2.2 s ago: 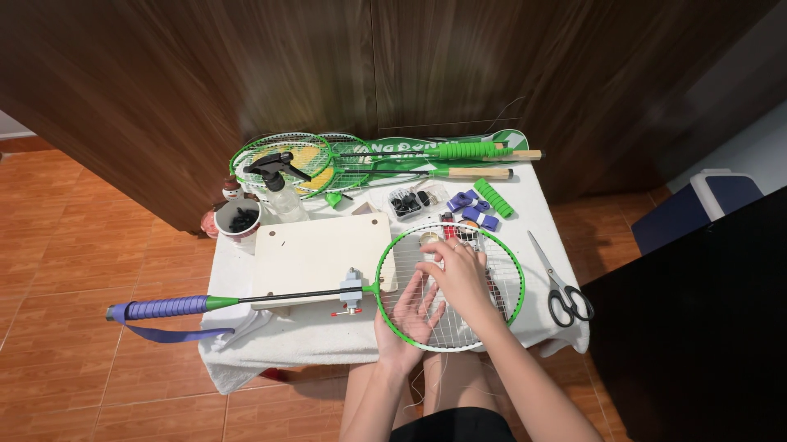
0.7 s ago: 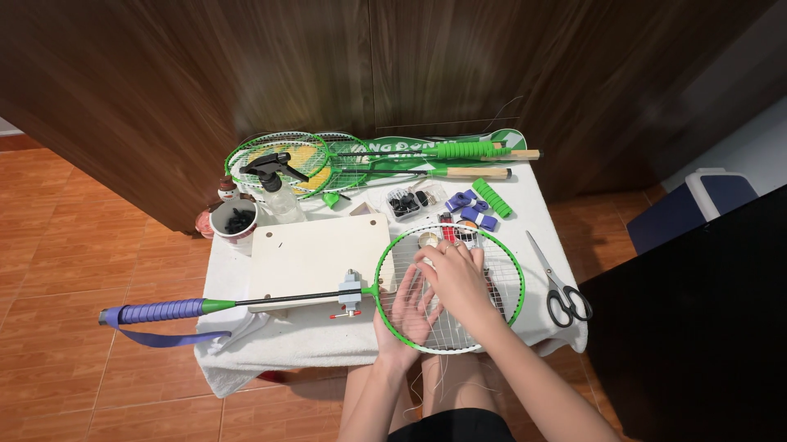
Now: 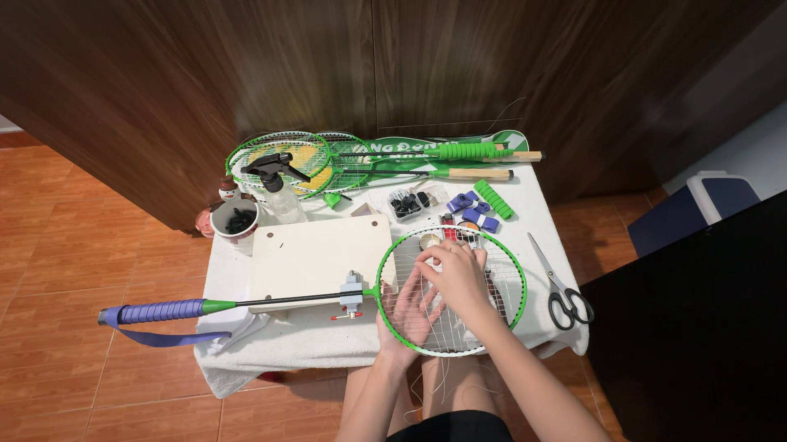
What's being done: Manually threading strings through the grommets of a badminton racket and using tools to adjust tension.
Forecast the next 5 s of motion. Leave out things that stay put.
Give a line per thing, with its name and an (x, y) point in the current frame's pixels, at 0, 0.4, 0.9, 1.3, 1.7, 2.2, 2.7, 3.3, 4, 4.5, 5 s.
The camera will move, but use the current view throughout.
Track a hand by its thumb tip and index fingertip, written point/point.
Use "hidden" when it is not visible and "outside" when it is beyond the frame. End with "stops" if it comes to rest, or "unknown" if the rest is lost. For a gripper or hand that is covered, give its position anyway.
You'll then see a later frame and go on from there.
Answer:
white racket string: (423, 264) (422, 262) (418, 259) (418, 251) (418, 254) (421, 249) (422, 247) (428, 233) (432, 239) stops
left hand: (384, 284)/(419, 269) (383, 283)/(415, 264) (386, 279)/(415, 263) (386, 277)/(416, 259) (390, 276)/(417, 262) (390, 268)/(416, 249) (393, 266)/(423, 251) (395, 261)/(427, 245) stops
right hand: (418, 267)/(422, 265) (419, 266)/(421, 263) (415, 259)/(414, 256) (416, 245)/(422, 241) (415, 254)/(418, 252) (426, 249)/(425, 246) (423, 247)/(425, 245) (436, 202)/(432, 205) (436, 242)/(442, 240) (432, 247)/(436, 242) (431, 248)/(437, 246)

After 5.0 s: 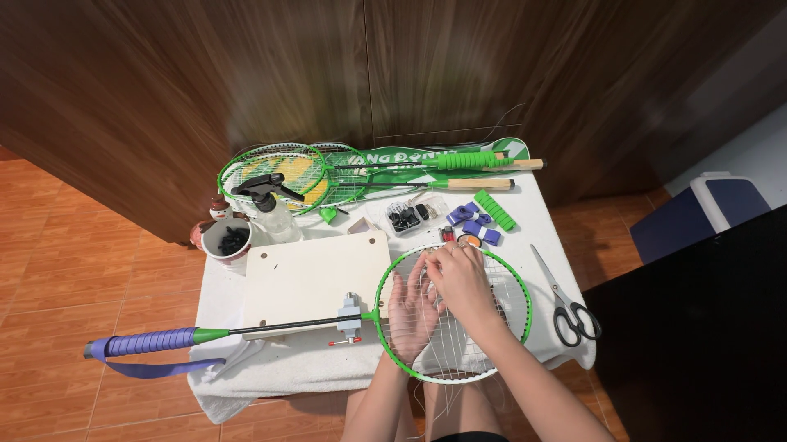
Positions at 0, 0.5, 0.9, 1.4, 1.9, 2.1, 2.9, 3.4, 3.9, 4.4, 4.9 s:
white racket string: (427, 255) (424, 258) (419, 249) (425, 231) (548, 173) (580, 169) (483, 204) (541, 186) (435, 232) (562, 192) (415, 245)
left hand: (395, 273)/(425, 256) (393, 271)/(424, 255) (391, 272)/(423, 256) (390, 276)/(422, 256) (366, 363)/(394, 362) (317, 367)/(344, 390) (386, 279)/(378, 297) (382, 278)/(377, 294) stops
right hand: (430, 264)/(435, 262) (428, 260)/(427, 254) (420, 251)/(419, 232) (428, 219)/(426, 222) (610, 132)/(611, 134) (660, 109)/(659, 96) (508, 193)/(512, 194) (558, 172)/(555, 167) (448, 218)/(450, 220) (572, 185)/(586, 172) (416, 246)/(413, 243)

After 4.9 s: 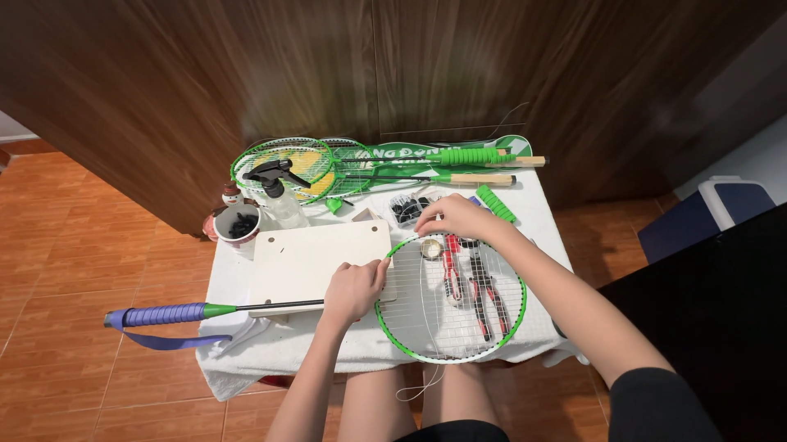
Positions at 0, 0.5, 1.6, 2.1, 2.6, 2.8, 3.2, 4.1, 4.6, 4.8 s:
white racket string: (419, 233) (543, 185) (572, 262) (572, 262) (417, 237) (420, 234) (428, 222) (431, 246) stops
left hand: (387, 263)/(379, 280) (386, 262)/(378, 279) (386, 265)/(378, 283) (384, 266)/(376, 282) (388, 265)/(380, 280) (387, 265)/(379, 280) (386, 268)/(379, 278) (436, 336)/(434, 327) (430, 317)/(431, 312) (412, 292)/(419, 283)
right hand: (421, 235)/(419, 233) (549, 176)/(550, 173) (636, 212)/(631, 170) (533, 220)/(516, 217) (409, 223)/(405, 236) (416, 218)/(416, 231) (429, 215)/(432, 221) (430, 194)/(429, 209) stops

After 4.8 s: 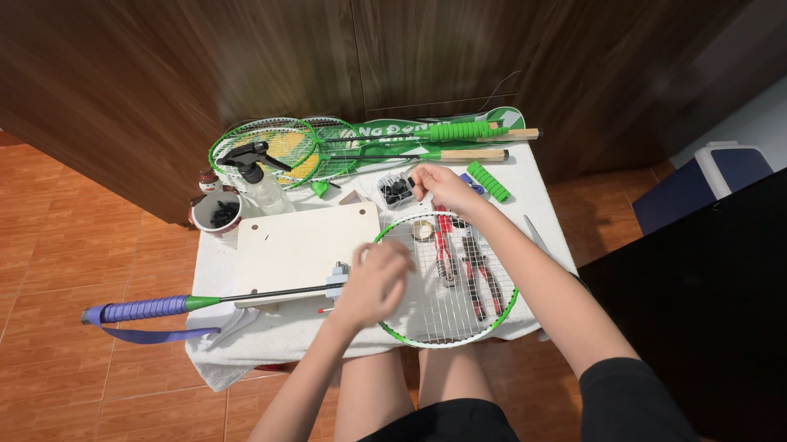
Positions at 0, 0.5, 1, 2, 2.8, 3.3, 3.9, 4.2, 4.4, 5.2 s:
white racket string: (414, 223) (408, 204) (411, 203) (415, 211) (404, 200) stops
left hand: (400, 277)/(406, 268) (378, 245)/(390, 217) (398, 272)/(412, 256) (367, 244)/(367, 227) (403, 318)/(422, 314) (395, 245)/(413, 225) (392, 243)/(412, 223) stops
right hand: (418, 171)/(417, 187) (412, 185)/(409, 190) (414, 162)/(418, 180) (444, 166)/(446, 149) (423, 198)/(413, 201) (417, 197)/(411, 202) (412, 200)/(410, 205) (416, 203)/(410, 208) stops

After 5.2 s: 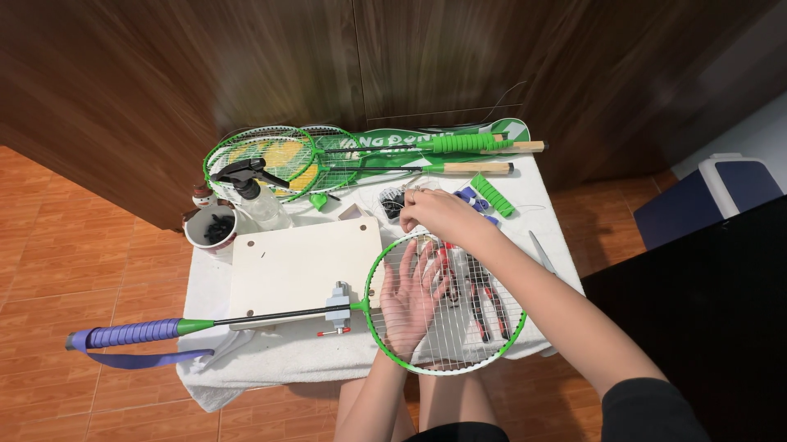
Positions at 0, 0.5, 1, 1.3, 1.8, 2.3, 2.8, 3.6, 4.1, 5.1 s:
left hand: (386, 263)/(413, 243) (386, 263)/(413, 243) (385, 262)/(413, 244) (386, 262)/(414, 243) (386, 259)/(415, 244) (390, 258)/(414, 244) (392, 256)/(414, 244) (391, 253)/(414, 244) (393, 253)/(415, 244) (397, 252)/(414, 244)

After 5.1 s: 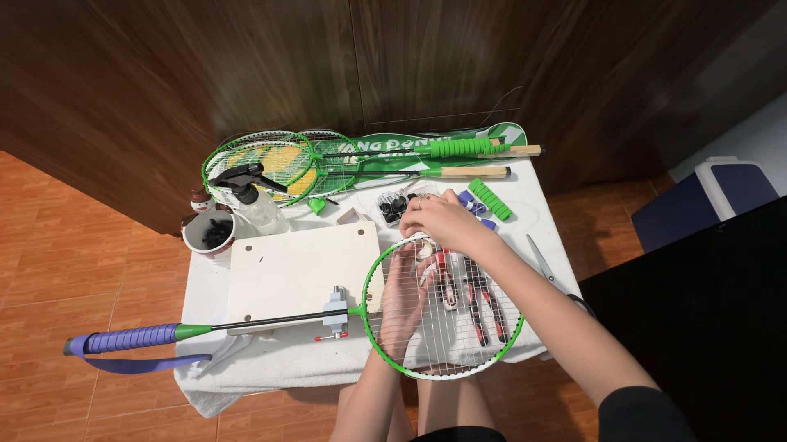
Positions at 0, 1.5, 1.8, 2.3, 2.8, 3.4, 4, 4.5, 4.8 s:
right hand: (407, 233)/(410, 236) (407, 232)/(409, 236) (407, 233)/(408, 236) (407, 232)/(407, 236) (408, 232)/(408, 239) (403, 228)/(395, 228) (393, 237)/(385, 232) (407, 238)/(400, 231) (418, 246)/(409, 247)

